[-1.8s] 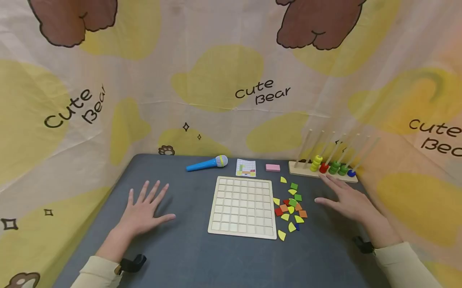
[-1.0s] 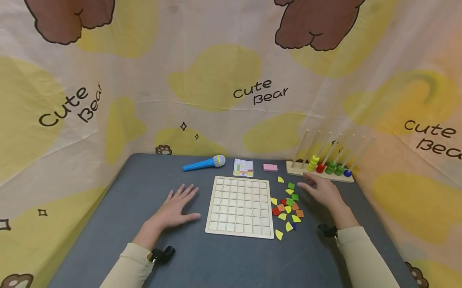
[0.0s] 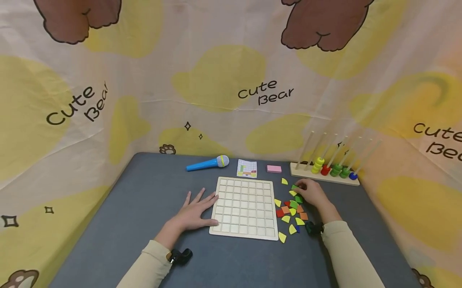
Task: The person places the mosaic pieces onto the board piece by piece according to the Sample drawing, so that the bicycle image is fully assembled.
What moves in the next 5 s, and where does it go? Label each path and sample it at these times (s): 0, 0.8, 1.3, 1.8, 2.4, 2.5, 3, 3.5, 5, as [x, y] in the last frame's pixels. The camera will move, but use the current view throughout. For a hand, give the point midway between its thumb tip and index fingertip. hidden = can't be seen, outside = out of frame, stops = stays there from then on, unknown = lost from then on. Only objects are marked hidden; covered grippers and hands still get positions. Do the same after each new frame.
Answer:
green square mosaic tile: [295, 188] [282, 182] [270, 183] [260, 184] [251, 184] [249, 183] [241, 185] [235, 187] [229, 195]
right hand: [292, 188] [281, 181] [268, 182] [258, 184] [249, 183] [247, 183] [239, 185] [232, 186] [227, 194]

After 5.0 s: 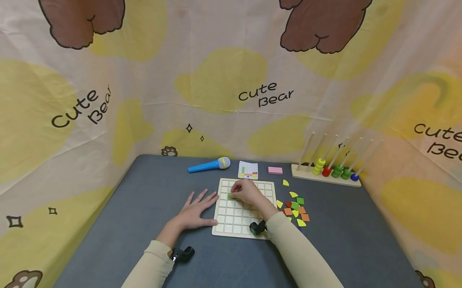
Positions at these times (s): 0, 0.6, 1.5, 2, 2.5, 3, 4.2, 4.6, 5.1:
right hand: [228, 195] [237, 191] [254, 187] [262, 188] [273, 190] [282, 195] [291, 205] stops

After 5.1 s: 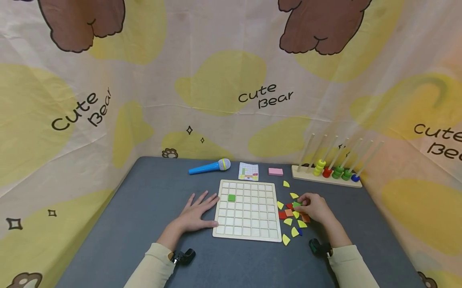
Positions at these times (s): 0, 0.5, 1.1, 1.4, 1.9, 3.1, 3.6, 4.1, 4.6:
green square mosaic tile: [296, 205] [295, 203] [283, 199] [274, 197] [265, 197] [243, 197] [235, 200] [231, 204] [230, 205]
right hand: [294, 207] [293, 206] [282, 199] [272, 197] [263, 197] [241, 198] [234, 201] [229, 203] [228, 205]

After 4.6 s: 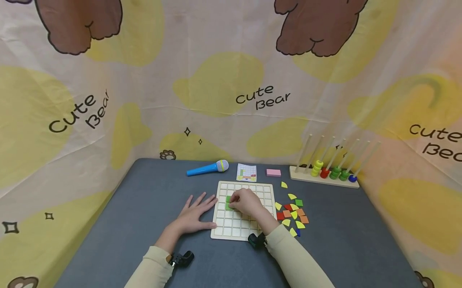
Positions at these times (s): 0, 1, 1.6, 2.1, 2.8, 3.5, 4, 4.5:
yellow quarter-circle mosaic tile: [284, 185] [284, 185] [284, 185] hidden hidden [284, 185] [282, 185] [274, 183]
right hand: [226, 206] [240, 198] [252, 193] [262, 189] [274, 182] [280, 185] [279, 186] [272, 184]

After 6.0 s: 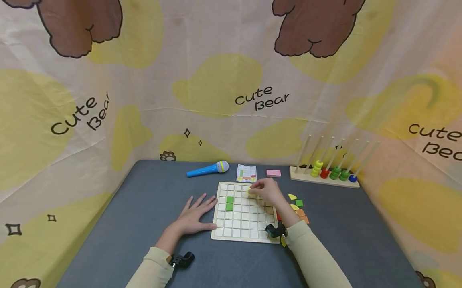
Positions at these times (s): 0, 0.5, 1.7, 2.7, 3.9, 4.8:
yellow quarter-circle mosaic tile: [250, 191] [242, 195] [237, 200] stops
right hand: [247, 191] [238, 196] [234, 200] [249, 193] [274, 193] [293, 198]

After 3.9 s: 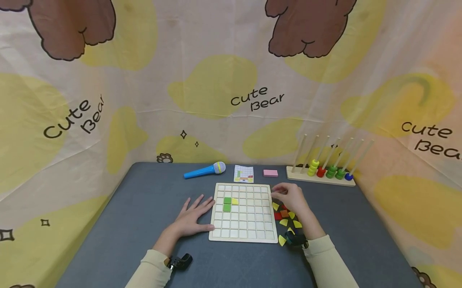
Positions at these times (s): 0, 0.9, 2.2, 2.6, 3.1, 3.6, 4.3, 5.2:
green square mosaic tile: hidden [296, 201] [291, 191] [281, 191] [271, 192] [262, 194] [249, 196] [231, 208]
right hand: [270, 193] [290, 198] [290, 191] [282, 190] [271, 192] [261, 193] [248, 197] [228, 207]

